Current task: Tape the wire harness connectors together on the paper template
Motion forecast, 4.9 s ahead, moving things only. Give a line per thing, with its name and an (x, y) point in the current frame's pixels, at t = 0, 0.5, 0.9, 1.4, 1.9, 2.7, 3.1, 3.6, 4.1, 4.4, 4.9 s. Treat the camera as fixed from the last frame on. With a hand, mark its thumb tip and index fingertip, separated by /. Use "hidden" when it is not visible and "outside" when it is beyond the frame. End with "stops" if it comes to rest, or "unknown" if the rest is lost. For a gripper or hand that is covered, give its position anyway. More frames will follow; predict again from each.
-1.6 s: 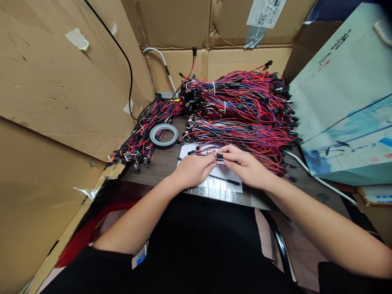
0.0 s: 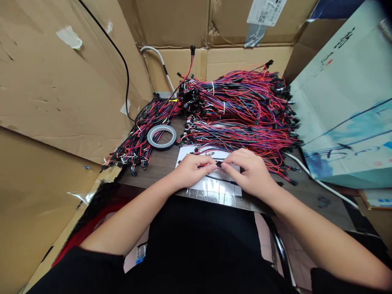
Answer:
small piece of black tape: (219, 164) (255, 165) (258, 165) (216, 165) stops
left hand: (217, 168)/(217, 171) (214, 166)/(214, 169) (212, 167)/(210, 172) (211, 167)/(207, 172) (211, 166)/(207, 173) (210, 166)/(210, 170) (212, 168)/(210, 171) (212, 167)/(206, 172) (213, 166)/(208, 169) (212, 167)/(213, 168) (212, 164)/(209, 171)
right hand: (223, 166)/(222, 168) (258, 179)/(255, 167) (262, 174)/(257, 165) (220, 169)/(219, 171) (219, 164)/(220, 167) (218, 166)/(219, 169) (218, 167)/(218, 169) (217, 166)/(213, 156) (217, 167)/(215, 168) (217, 167)/(215, 169) (220, 169)/(214, 167)

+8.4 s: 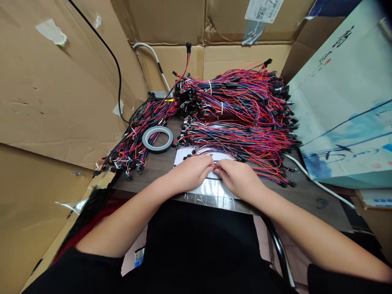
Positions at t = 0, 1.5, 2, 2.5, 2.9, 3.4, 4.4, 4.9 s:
black tape roll: (157, 139) (157, 139) (157, 139) (157, 139) (157, 139) (158, 139) (218, 172) (229, 178)
left hand: (212, 167)/(211, 170) (212, 170)/(211, 171) (211, 169)/(212, 171) (210, 170)/(209, 171) (201, 167)/(202, 165) (164, 152)/(163, 150) (202, 170)/(207, 169) (213, 180)/(212, 184)
right hand: (217, 170)/(218, 172) (217, 171)/(216, 172) (218, 171)/(216, 172) (223, 173)/(222, 174) (223, 171)/(218, 168) (227, 166)/(222, 161) (220, 174)/(219, 162) (240, 169)/(230, 160)

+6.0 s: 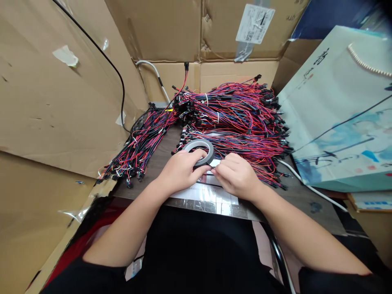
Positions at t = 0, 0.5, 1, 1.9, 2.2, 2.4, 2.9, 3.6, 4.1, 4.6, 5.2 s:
black tape roll: (198, 154) (199, 150) (201, 152) (202, 152) (202, 153) (202, 154) (203, 155) (201, 155) (151, 146) (156, 149) (156, 149)
small piece of black tape: hidden hidden hidden hidden hidden hidden hidden hidden (215, 167) (207, 170) (202, 171)
left hand: (208, 166)/(206, 158) (209, 159)/(212, 158) (216, 160)/(218, 158) (217, 163)/(219, 160) (216, 164)/(218, 160) (216, 164)/(218, 161) (217, 165)/(220, 158) (217, 167)/(220, 159) (167, 150)/(167, 140) (200, 172)/(200, 169) (201, 175)/(202, 184)
right hand: (214, 172)/(221, 178) (221, 161)/(222, 169) (231, 150)/(235, 158) (223, 165)/(228, 169) (221, 165)/(226, 168) (222, 166)/(227, 169) (222, 166)/(229, 168) (222, 176)/(229, 176) (219, 180)/(205, 166) (211, 193)/(200, 165) (244, 161)/(245, 150)

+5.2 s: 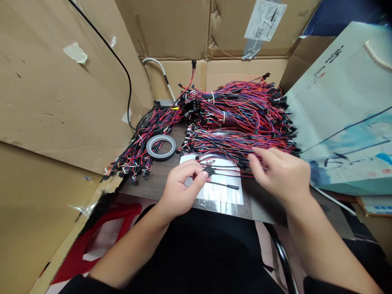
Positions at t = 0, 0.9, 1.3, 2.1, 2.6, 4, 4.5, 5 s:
red and black wire harness: (223, 171) (224, 172) (224, 172) (246, 173) (248, 172) (247, 175) stops
small piece of black tape: (209, 171) hidden hidden (248, 174) (249, 172) (248, 175) stops
left hand: (209, 175)/(209, 184) (217, 174)/(212, 173) (214, 173)/(211, 174) (244, 177)/(239, 178) (244, 178)/(241, 179) (245, 178)/(242, 181) stops
right hand: (251, 161)/(252, 150) (234, 174)/(226, 162) (240, 177)/(231, 165) (262, 181)/(257, 172) (259, 178)/(258, 178) (252, 178)/(255, 178) (252, 181)/(253, 180) (254, 182)/(253, 177)

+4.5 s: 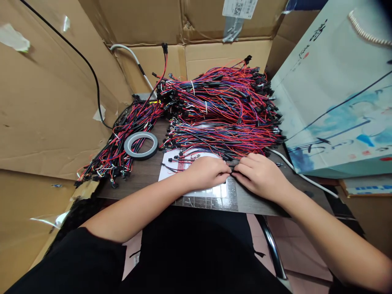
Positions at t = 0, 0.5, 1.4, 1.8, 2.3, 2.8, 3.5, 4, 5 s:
left hand: (227, 175)/(229, 176) (228, 174)/(228, 175) (230, 172)/(229, 173) (231, 175)/(229, 169) (232, 173)/(228, 171) (228, 170)/(226, 170) (230, 166)/(234, 169) (232, 170)/(234, 171) (229, 169)/(227, 172)

